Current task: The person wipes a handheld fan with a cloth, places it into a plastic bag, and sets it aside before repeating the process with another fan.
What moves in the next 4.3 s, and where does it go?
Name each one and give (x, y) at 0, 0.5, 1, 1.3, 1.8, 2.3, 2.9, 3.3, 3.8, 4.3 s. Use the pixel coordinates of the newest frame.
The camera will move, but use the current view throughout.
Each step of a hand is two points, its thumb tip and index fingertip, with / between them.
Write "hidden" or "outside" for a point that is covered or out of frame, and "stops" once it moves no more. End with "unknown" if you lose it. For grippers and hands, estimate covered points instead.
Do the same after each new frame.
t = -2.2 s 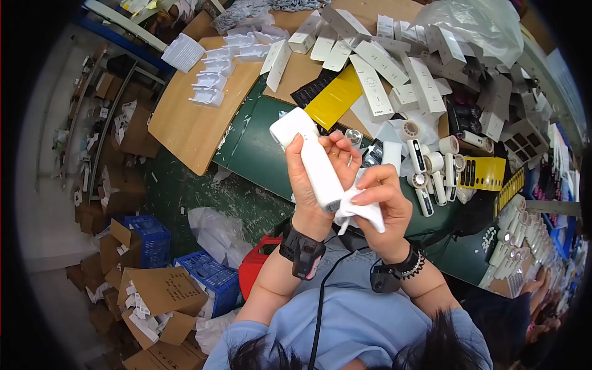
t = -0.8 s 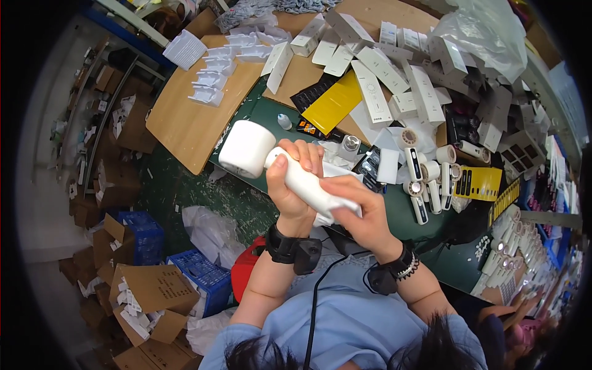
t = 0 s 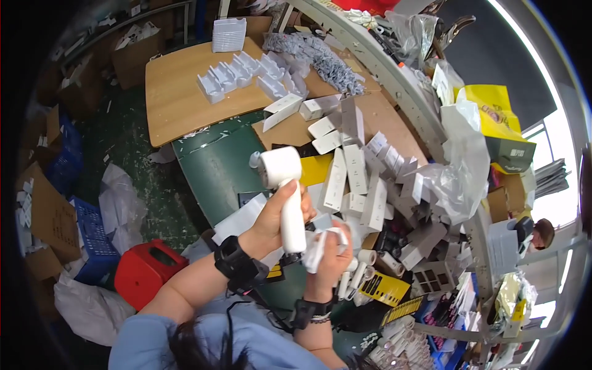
white handheld fan: (289, 196) (301, 181) (299, 191) (269, 190) (290, 196) (303, 198) (303, 192) (301, 189) (302, 196) (306, 185)
white wiping cloth: (319, 248) (311, 257) (289, 259) (298, 262) (315, 266) (333, 270) (331, 276) (337, 278) (330, 269) (329, 271)
white sponge block: (327, 242) (327, 242) (327, 242) (319, 241) (325, 239) (315, 253) (311, 259) (315, 261) (314, 252) (310, 257)
left hand: (296, 187)/(301, 197) (310, 171)/(316, 178) (314, 202)/(312, 207) (279, 195)/(281, 204) (289, 192)/(300, 212) (308, 198)/(312, 216) (305, 190)/(315, 211) (302, 185)/(312, 213) (304, 192)/(312, 212) (306, 184)/(317, 208)
right hand: (329, 232)/(330, 224) (337, 254)/(316, 230) (298, 235)/(296, 216) (313, 244)/(324, 238) (319, 244)/(331, 231) (310, 286)/(302, 268) (307, 286)/(299, 267) (310, 285)/(306, 268) (309, 277)/(303, 256) (310, 283)/(307, 262)

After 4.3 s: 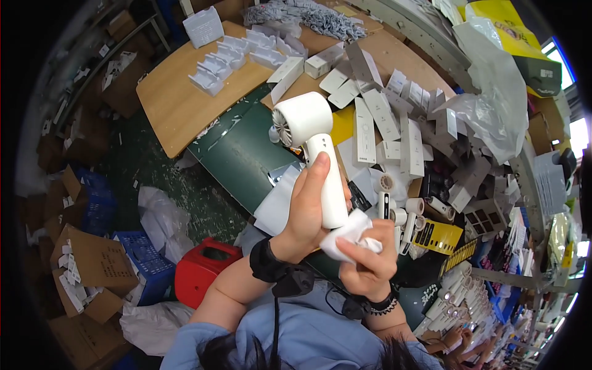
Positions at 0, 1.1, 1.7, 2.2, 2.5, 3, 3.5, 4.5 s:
white handheld fan: (320, 155) (336, 167) (321, 175) (326, 179) (329, 183) (322, 176) (316, 185) (349, 217)
white wiping cloth: (369, 245) hidden hidden (387, 219) (387, 190) (358, 202) hidden hidden
white sponge block: (345, 234) (372, 230) (370, 236) (364, 230) (351, 194) (331, 187) (353, 213) hidden
left hand: (320, 156)/(340, 178) (326, 162)/(345, 176) (300, 150)/(332, 171) (302, 152)/(335, 180) (308, 161)/(343, 178) (301, 160)/(334, 170) (299, 169)/(325, 195) (352, 243)/(347, 209)
right hand: (352, 261)/(342, 242) (380, 241)/(386, 203) (376, 248)/(378, 213) (369, 251)/(371, 217) (363, 218)/(357, 181) (343, 224)/(330, 201) (351, 224)/(355, 205) (372, 230)/(381, 200)

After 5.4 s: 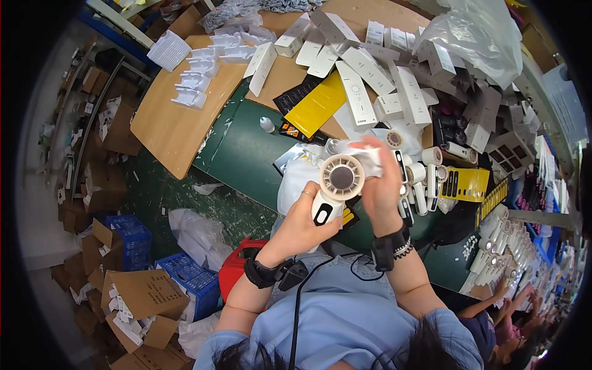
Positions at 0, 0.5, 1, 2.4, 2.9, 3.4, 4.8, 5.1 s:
white handheld fan: (333, 192) (343, 214) (342, 208) (342, 217) (357, 224) (353, 221) (329, 236) (339, 244)
white wiping cloth: (364, 159) (338, 162) hidden hidden hidden hidden hidden hidden
translucent plastic bag: (298, 185) (298, 185) (298, 185) (298, 185) (316, 195) (312, 188) (326, 193) (337, 196)
left hand: (342, 221)/(331, 192) (345, 229)/(336, 200) (341, 231)/(334, 211) (303, 232)/(312, 225) (318, 223)/(317, 219) (314, 219)/(310, 217) (312, 215)/(307, 214) (321, 211)/(321, 208)
right hand: (376, 151)/(355, 151) (342, 198)/(328, 183) (356, 199)/(347, 194) (340, 223)/(342, 227) (355, 236)/(354, 235) (353, 246)/(359, 229) (343, 245)/(342, 233) (359, 250)/(353, 238)

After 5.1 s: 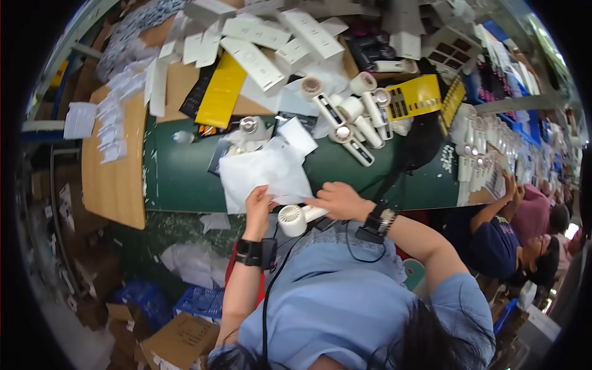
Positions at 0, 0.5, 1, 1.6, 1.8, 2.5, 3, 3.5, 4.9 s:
white handheld fan: (302, 217) (319, 217) (309, 223) (308, 195) (304, 202) (300, 217) (289, 198) (251, 211) (180, 206)
white wiping cloth: hidden hidden hidden hidden hidden hidden (323, 215) (282, 217) hidden
translucent plastic bag: (270, 174) (270, 173) (267, 175) (263, 176) (262, 181) (262, 185) (267, 176) (239, 195) (188, 196)
left hand: (271, 192)/(270, 188) (272, 190)/(269, 190) (276, 190)/(272, 193) (283, 194)/(281, 198) (278, 191)/(276, 197) (281, 204)/(282, 200) (281, 215)/(281, 213) (238, 215)/(239, 215) (192, 197)/(200, 185)
right hand: (326, 213)/(311, 205) (344, 204)/(332, 193) (333, 214)/(326, 204) (320, 217)/(324, 207) (321, 217)/(323, 203) (316, 229)/(315, 219) (294, 199)/(293, 207) (253, 199)/(252, 210) (230, 202)/(221, 185)

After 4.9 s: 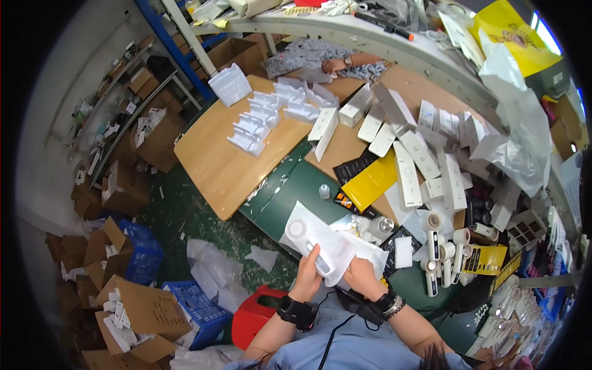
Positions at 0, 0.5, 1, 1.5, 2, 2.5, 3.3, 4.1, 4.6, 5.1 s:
white handheld fan: (310, 247) (292, 183) (291, 106) (302, 107) (304, 116) (301, 111) stops
white wiping cloth: hidden hidden hidden hidden hidden hidden hidden (417, 290) (409, 266) (437, 255)
translucent plastic bag: (316, 242) (295, 183) (292, 105) (305, 106) (305, 117) (301, 111) stops
white handheld fan: (433, 236) (433, 236) (433, 236) (433, 236) (433, 236) (433, 236) (433, 236) (411, 275) (406, 241) (407, 221)
translucent plastic bag: (368, 259) (368, 259) (368, 259) (368, 259) (350, 255) (354, 253) (358, 261) (357, 260) (371, 238) hidden
left hand: (318, 246)/(325, 240) (297, 183)/(304, 184) (295, 113)/(300, 114) (298, 106)/(293, 108) (300, 110)/(289, 107) (296, 119)/(294, 113) (334, 270)/(343, 265) (336, 269)/(349, 260) (398, 229)/(412, 238) (390, 189)/(420, 225)
right hand: (339, 268)/(340, 252) (330, 241)/(331, 237) (361, 259)/(362, 256) (358, 274)/(359, 271) (358, 275)/(358, 272) (366, 280)/(366, 280) (424, 258)/(437, 253) (402, 282)/(417, 274) (399, 263)/(421, 244) (440, 257)/(457, 243)

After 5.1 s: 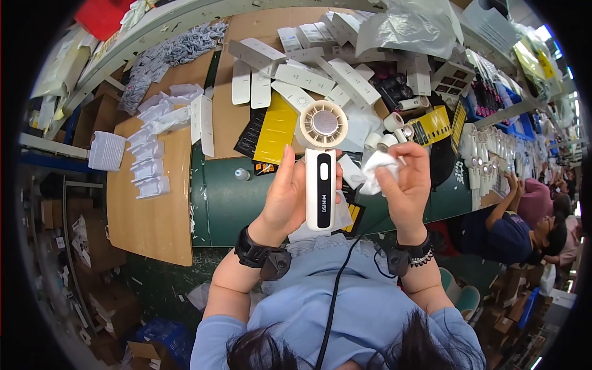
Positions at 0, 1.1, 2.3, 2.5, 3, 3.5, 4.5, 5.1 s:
white wiping cloth: (377, 172) (322, 220) (367, 181) (366, 185) (365, 172) (324, 212) (332, 241) (355, 213)
white handheld fan: (322, 162) (327, 164) (326, 178) (330, 179) (327, 170) (321, 160) stops
left hand: (284, 144)/(340, 153) (283, 150)/(339, 157) (331, 203)/(335, 170) (336, 206)/(338, 166) (321, 197)/(339, 166) (283, 153)/(330, 152) (311, 178)/(337, 158) (313, 180)/(337, 162)
right hand: (382, 171)/(389, 148) (342, 217)/(321, 219) (381, 182)/(371, 175) (377, 183)/(369, 177) (375, 173)/(368, 164) (330, 225)/(318, 230) (338, 261)/(329, 274) (367, 224)/(366, 233)

